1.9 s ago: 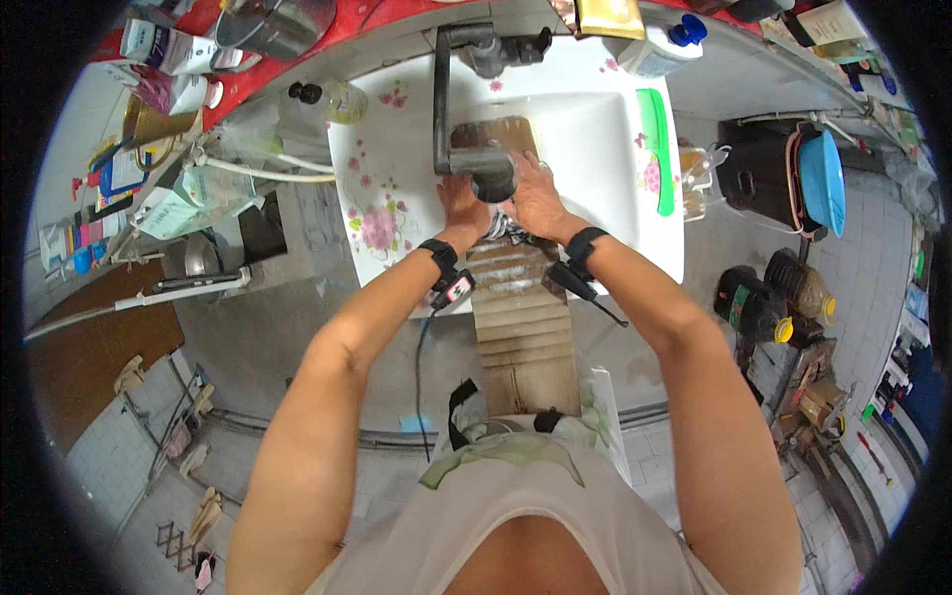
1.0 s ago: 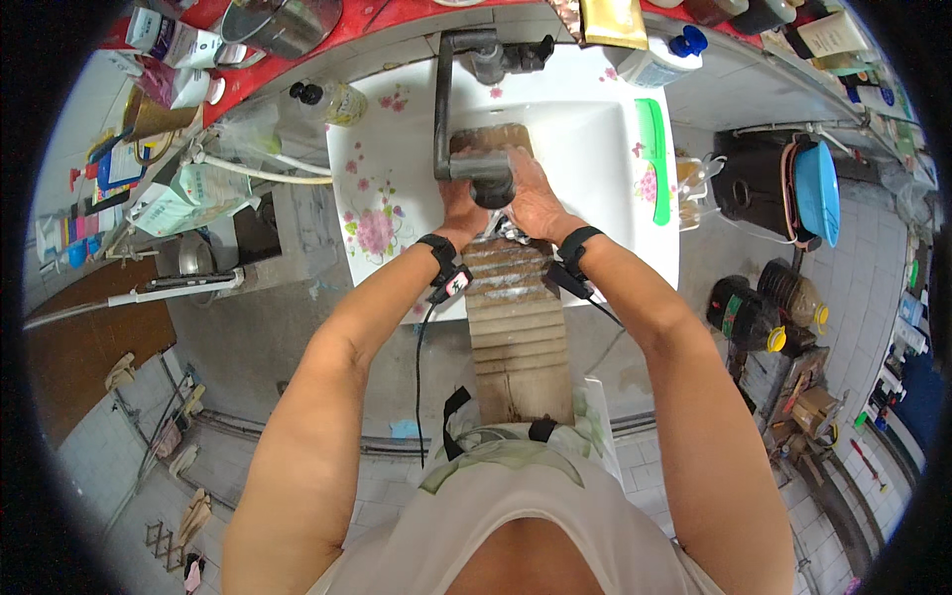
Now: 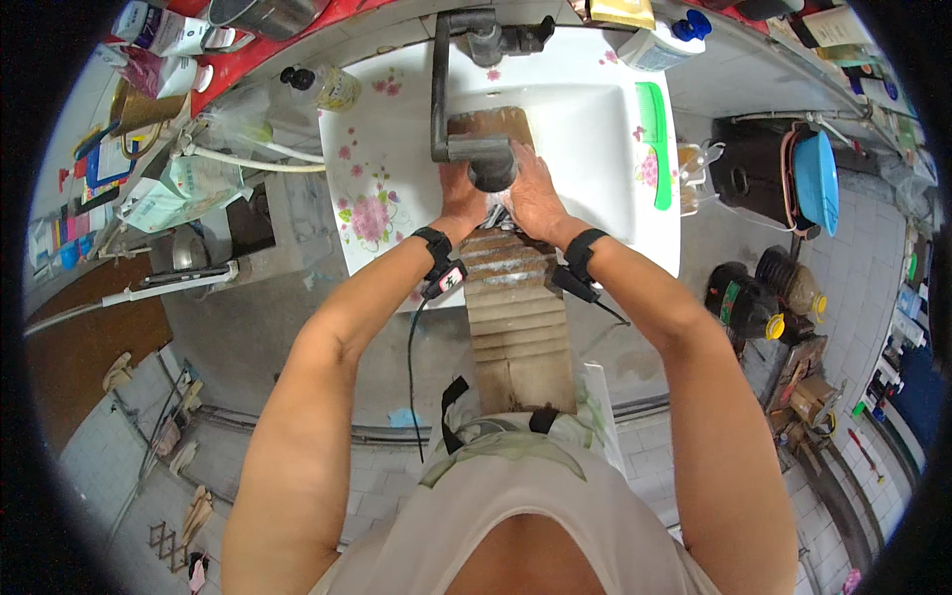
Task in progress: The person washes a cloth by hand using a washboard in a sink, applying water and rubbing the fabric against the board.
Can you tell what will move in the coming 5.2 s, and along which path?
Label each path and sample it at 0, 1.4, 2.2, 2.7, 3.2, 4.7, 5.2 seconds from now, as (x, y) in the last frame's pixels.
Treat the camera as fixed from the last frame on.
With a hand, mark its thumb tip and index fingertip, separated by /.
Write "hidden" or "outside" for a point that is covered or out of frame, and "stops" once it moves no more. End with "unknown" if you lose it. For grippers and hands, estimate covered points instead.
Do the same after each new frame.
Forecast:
black and white patterned cloth: (497, 213) (505, 216) (495, 215) (503, 222) (499, 222) (504, 220) (515, 224)
left hand: (486, 182)/(480, 160) (504, 239)/(501, 243) (490, 193)/(480, 168) (495, 199)/(486, 176) (495, 194)/(481, 168) (504, 212)/(497, 183) (502, 232)/(497, 201)
right hand: (501, 197)/(497, 152) (508, 241)/(519, 239) (497, 198)/(503, 161) (504, 213)/(505, 172) (504, 212)/(509, 175) (510, 223)/(512, 182) (508, 254)/(515, 215)

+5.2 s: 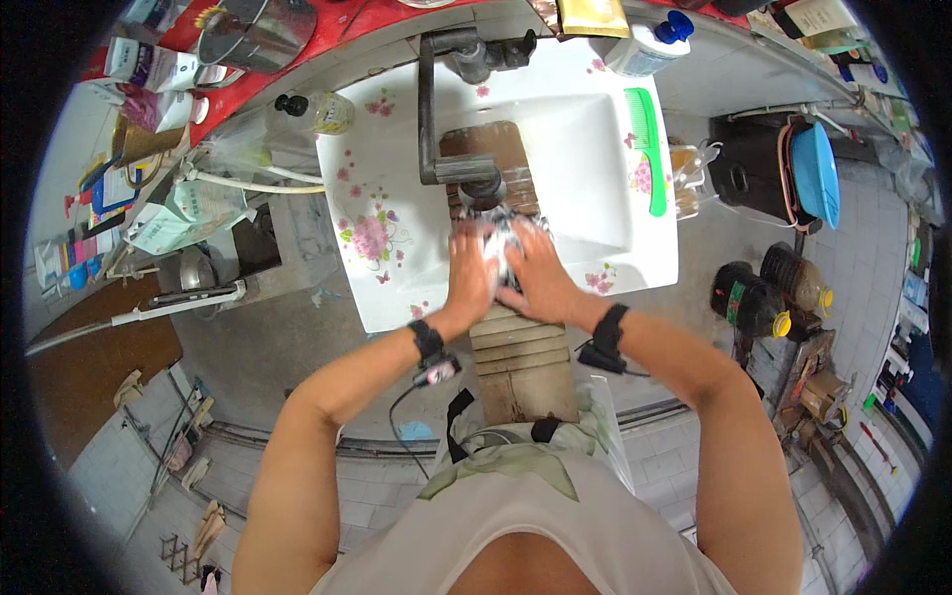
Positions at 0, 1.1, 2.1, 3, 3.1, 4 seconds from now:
black and white patterned cloth: (500, 239) (479, 230) (500, 227) (493, 226) (496, 231) (488, 237)
left hand: (489, 247)/(481, 217) (481, 227)/(466, 189) (476, 215)/(465, 187) (465, 194)/(453, 169) (470, 193)/(462, 170) (492, 192)/(479, 166)
right hand: (495, 270)/(499, 230) (489, 237)/(488, 200) (514, 38)/(518, 35) (495, 96)/(517, 68) (493, 165)/(503, 129) (492, 237)/(492, 188)

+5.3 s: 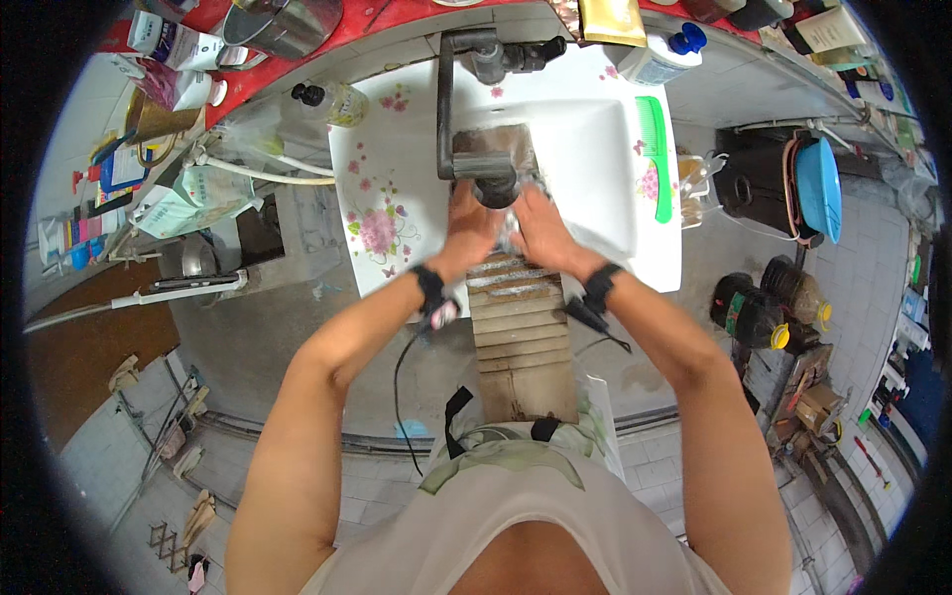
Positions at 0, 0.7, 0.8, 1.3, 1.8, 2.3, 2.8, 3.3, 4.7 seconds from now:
black and white patterned cloth: (507, 226) (498, 219) (498, 226) (501, 204) (500, 221) (511, 228) (514, 233) (511, 235) (508, 226)
left hand: (506, 216)/(504, 188) (499, 204)/(489, 179) (486, 195)/(477, 170) (485, 196)/(474, 164) (496, 209)/(487, 181) (506, 211)/(504, 189) (511, 251)/(504, 214) (512, 254)/(499, 216) (510, 255)/(513, 249)
right hand: (514, 239)/(512, 192) (514, 223)/(508, 180) (504, 214)/(500, 174) (520, 208)/(530, 156) (506, 214)/(508, 174) (515, 224)/(519, 183) (529, 259)/(526, 216) (529, 278)/(519, 227) (541, 227)/(543, 180)

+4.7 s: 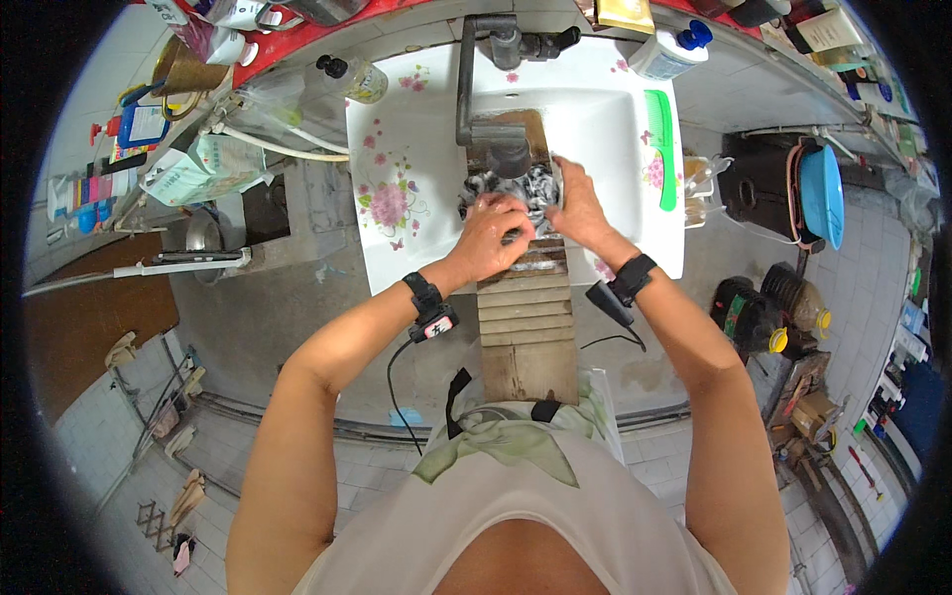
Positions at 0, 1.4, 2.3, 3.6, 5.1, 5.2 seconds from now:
left hand: (517, 227)/(520, 220) (517, 232)/(517, 199) (515, 234)/(508, 202) (500, 199)/(493, 170) (499, 208)/(497, 176) (509, 166)/(490, 142)
right hand: (547, 204)/(551, 161) (521, 257)/(525, 205) (524, 256)/(522, 212) (531, 200)/(528, 161) (509, 224)/(512, 177) (503, 185)/(510, 141)

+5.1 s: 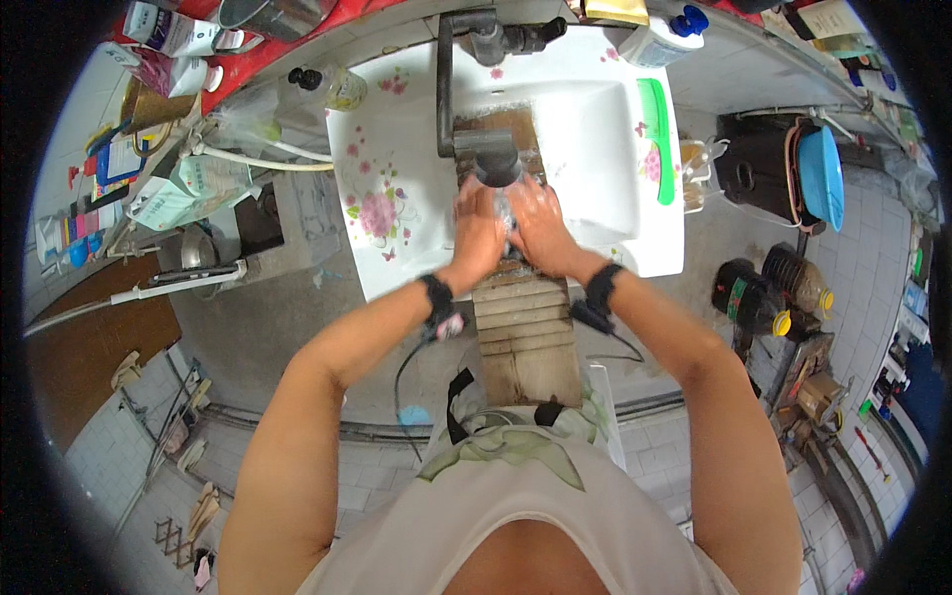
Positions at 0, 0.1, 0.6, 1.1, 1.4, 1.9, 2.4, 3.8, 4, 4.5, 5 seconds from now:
left hand: (499, 218)/(494, 185) (507, 174)/(486, 149) (509, 172)/(502, 148) (504, 167)/(495, 145) (525, 230)/(504, 210) (508, 206)/(503, 184) (487, 190)/(475, 176) (517, 234)/(510, 207) (486, 186)/(477, 168) (496, 190)/(489, 170) (502, 183)/(488, 160)
right hand: (509, 234)/(510, 186) (502, 193)/(507, 148) (517, 186)/(523, 144) (510, 184)/(519, 143) (508, 257)/(515, 203) (518, 218)/(522, 198) (505, 228)/(516, 181) (523, 240)/(519, 204) (499, 174)/(497, 143) (513, 188)/(519, 154) (508, 184)/(512, 148)

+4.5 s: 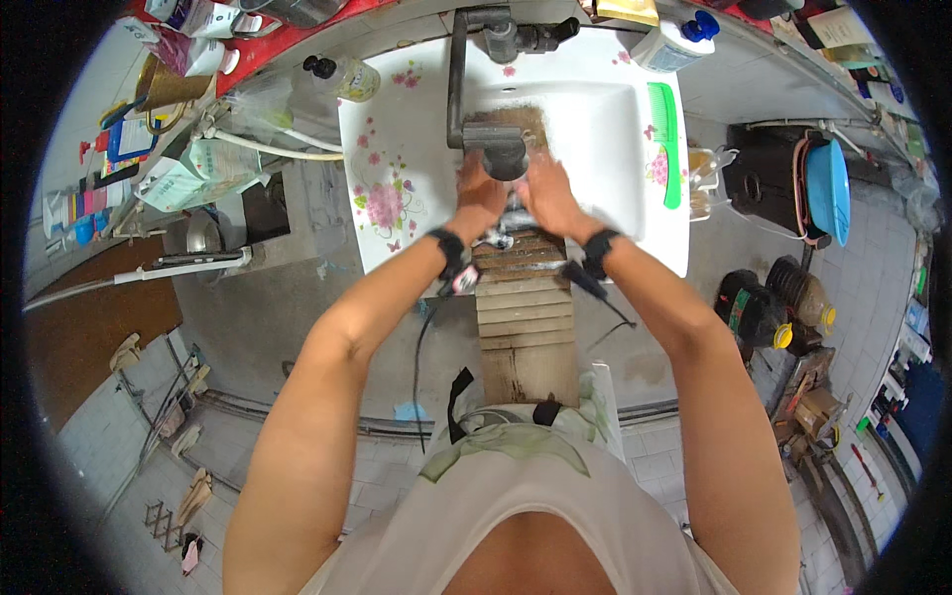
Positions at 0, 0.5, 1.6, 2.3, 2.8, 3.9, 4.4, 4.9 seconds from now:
black and white patterned cloth: (512, 216) (512, 208) (521, 202) (544, 196) (530, 215) (511, 214) (523, 210) (527, 219)
left hand: (502, 181)/(497, 161) (509, 175)/(496, 151) (517, 182)/(512, 172) (514, 209)/(510, 208) (508, 206)/(495, 169) (505, 185)/(503, 165) (518, 195)/(508, 177) (523, 224)/(514, 191)
right hand: (519, 180)/(528, 146) (515, 175)/(520, 140) (514, 212)/(526, 175) (558, 208)/(571, 168) (549, 213)/(573, 153) (511, 191)/(519, 147) (529, 213)/(532, 172) (534, 244)/(537, 200)

